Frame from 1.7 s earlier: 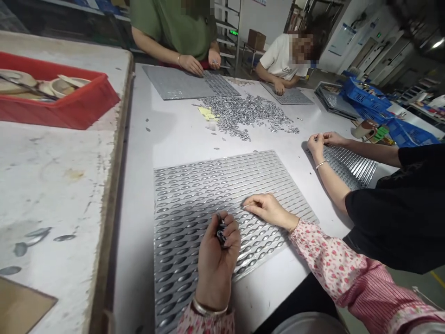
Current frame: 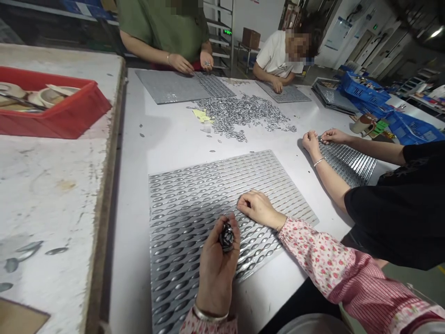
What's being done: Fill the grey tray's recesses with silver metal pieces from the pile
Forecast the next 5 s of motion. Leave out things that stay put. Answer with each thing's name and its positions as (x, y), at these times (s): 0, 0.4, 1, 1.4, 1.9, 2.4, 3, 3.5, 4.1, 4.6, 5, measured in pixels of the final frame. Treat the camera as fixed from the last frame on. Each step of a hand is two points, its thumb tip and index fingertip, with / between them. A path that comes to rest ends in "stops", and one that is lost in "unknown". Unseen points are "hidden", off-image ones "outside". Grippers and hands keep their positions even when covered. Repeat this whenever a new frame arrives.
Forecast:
handful of silver metal pieces: (227, 237) (231, 237) (235, 237) (234, 236) (236, 240) (242, 239) (238, 236) (239, 240) (240, 241) (237, 240) (234, 238)
left hand: (225, 225)/(223, 219) (228, 222)/(226, 212) (234, 222)/(232, 211) (232, 221)/(232, 211) (236, 221)/(238, 218) (240, 222)/(243, 218) (236, 220)/(235, 211) (238, 222)/(238, 217) (240, 224)/(238, 220) (237, 221)/(232, 219) (231, 224)/(230, 215)
right hand: (238, 207)/(240, 210) (233, 223)/(232, 218) (237, 224)/(239, 222) (238, 224)/(237, 222) (244, 202)/(244, 202) (237, 203)/(237, 205) (236, 218)/(239, 216) (241, 198)/(239, 197) (230, 198)/(237, 200) (235, 215)/(239, 214) (235, 195)/(238, 197)

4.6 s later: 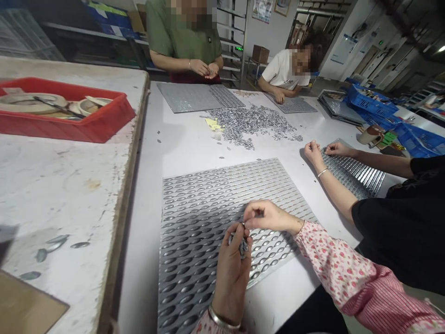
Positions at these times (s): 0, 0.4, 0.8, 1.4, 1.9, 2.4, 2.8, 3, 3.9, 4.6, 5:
left hand: (244, 226)/(239, 225) (237, 229)/(237, 220) (242, 227)/(240, 219) (239, 229)/(238, 220) (239, 228)/(238, 224) (238, 222)/(242, 226) (240, 226)/(242, 220) (243, 228)/(241, 226) (235, 226)/(236, 215) (239, 229)/(237, 222) (238, 226)/(237, 222)
right hand: (242, 221)/(246, 220) (242, 201)/(244, 203) (240, 199)/(243, 202) (243, 196)/(243, 197) (238, 196)/(240, 197) (242, 232)/(241, 227) (246, 198)/(247, 200) (240, 190)/(239, 191) (238, 229)/(237, 227) (236, 186)/(239, 190) (238, 189)/(241, 192)

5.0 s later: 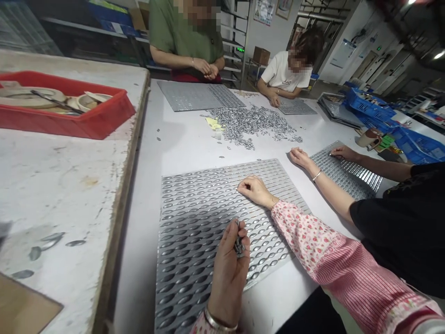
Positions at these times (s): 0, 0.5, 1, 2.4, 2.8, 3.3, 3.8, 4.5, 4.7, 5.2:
right hand: (238, 189)/(241, 192) (235, 223)/(232, 218) (237, 182)/(236, 183) (234, 179)/(236, 183) (233, 196)/(234, 195) (237, 175)/(237, 177) (232, 176)/(234, 179) (233, 177)/(232, 178) (231, 184)/(230, 185) (234, 178)/(235, 179)

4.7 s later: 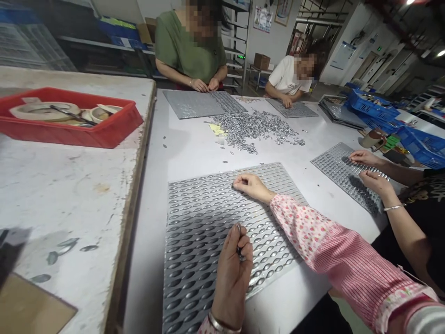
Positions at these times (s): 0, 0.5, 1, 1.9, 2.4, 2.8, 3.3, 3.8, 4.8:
left hand: (237, 229)/(238, 227) (238, 231)/(238, 221) (240, 231)/(238, 223) (232, 234)/(233, 225) (235, 234)/(235, 227) (235, 230)/(232, 223) (231, 230)/(228, 226) (232, 236)/(235, 223) (252, 228)/(249, 233)
right hand: (234, 187)/(234, 188) (238, 181)/(238, 183) (234, 177)/(234, 179) (236, 174)/(235, 176) (232, 175)/(233, 176) (233, 219)/(231, 215) (228, 227)/(229, 224) (233, 171)/(233, 172) (248, 236)/(246, 232)

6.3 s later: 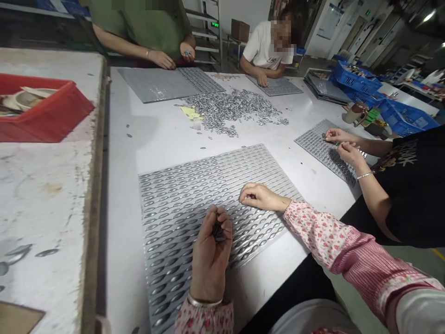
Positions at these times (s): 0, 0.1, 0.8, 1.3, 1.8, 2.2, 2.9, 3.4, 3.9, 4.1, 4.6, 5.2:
handful of silver metal pieces: (218, 232) (220, 231) (232, 231) (221, 229) (220, 231) (222, 234) (233, 230) (228, 230) (230, 231) (230, 230) (231, 232) (233, 235)
left hand: (217, 215)/(214, 208) (218, 215)/(215, 206) (229, 213)/(232, 211) (220, 217)/(221, 205) (218, 218)/(219, 209) (220, 214)/(220, 210) (232, 215)/(233, 208) (227, 215)/(226, 204) (229, 215)/(230, 204) (228, 216)/(229, 209) (231, 215)/(231, 212) (231, 212)/(233, 214)
right hand: (241, 203)/(241, 204) (240, 202)/(241, 204) (238, 201)/(240, 202) (243, 190)/(245, 192) (247, 194)/(249, 193) (238, 199)/(242, 199) (245, 197)/(246, 198) (247, 198)/(249, 199) (232, 217)/(231, 217) (245, 186)/(242, 189) (246, 194)/(248, 195) (234, 215)/(235, 213)

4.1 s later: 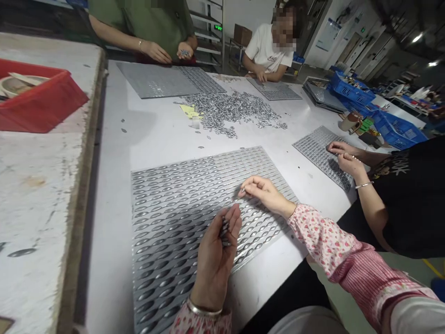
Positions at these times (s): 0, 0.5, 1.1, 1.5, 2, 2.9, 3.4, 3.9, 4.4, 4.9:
right hand: (243, 187)/(239, 190) (243, 196)/(245, 197) (230, 217)/(231, 215) (233, 191)/(237, 194) (232, 197)/(236, 198) (242, 190)/(245, 193) (234, 197)/(238, 201) (230, 212)/(232, 211) (233, 190)/(235, 193) (228, 212)/(234, 213)

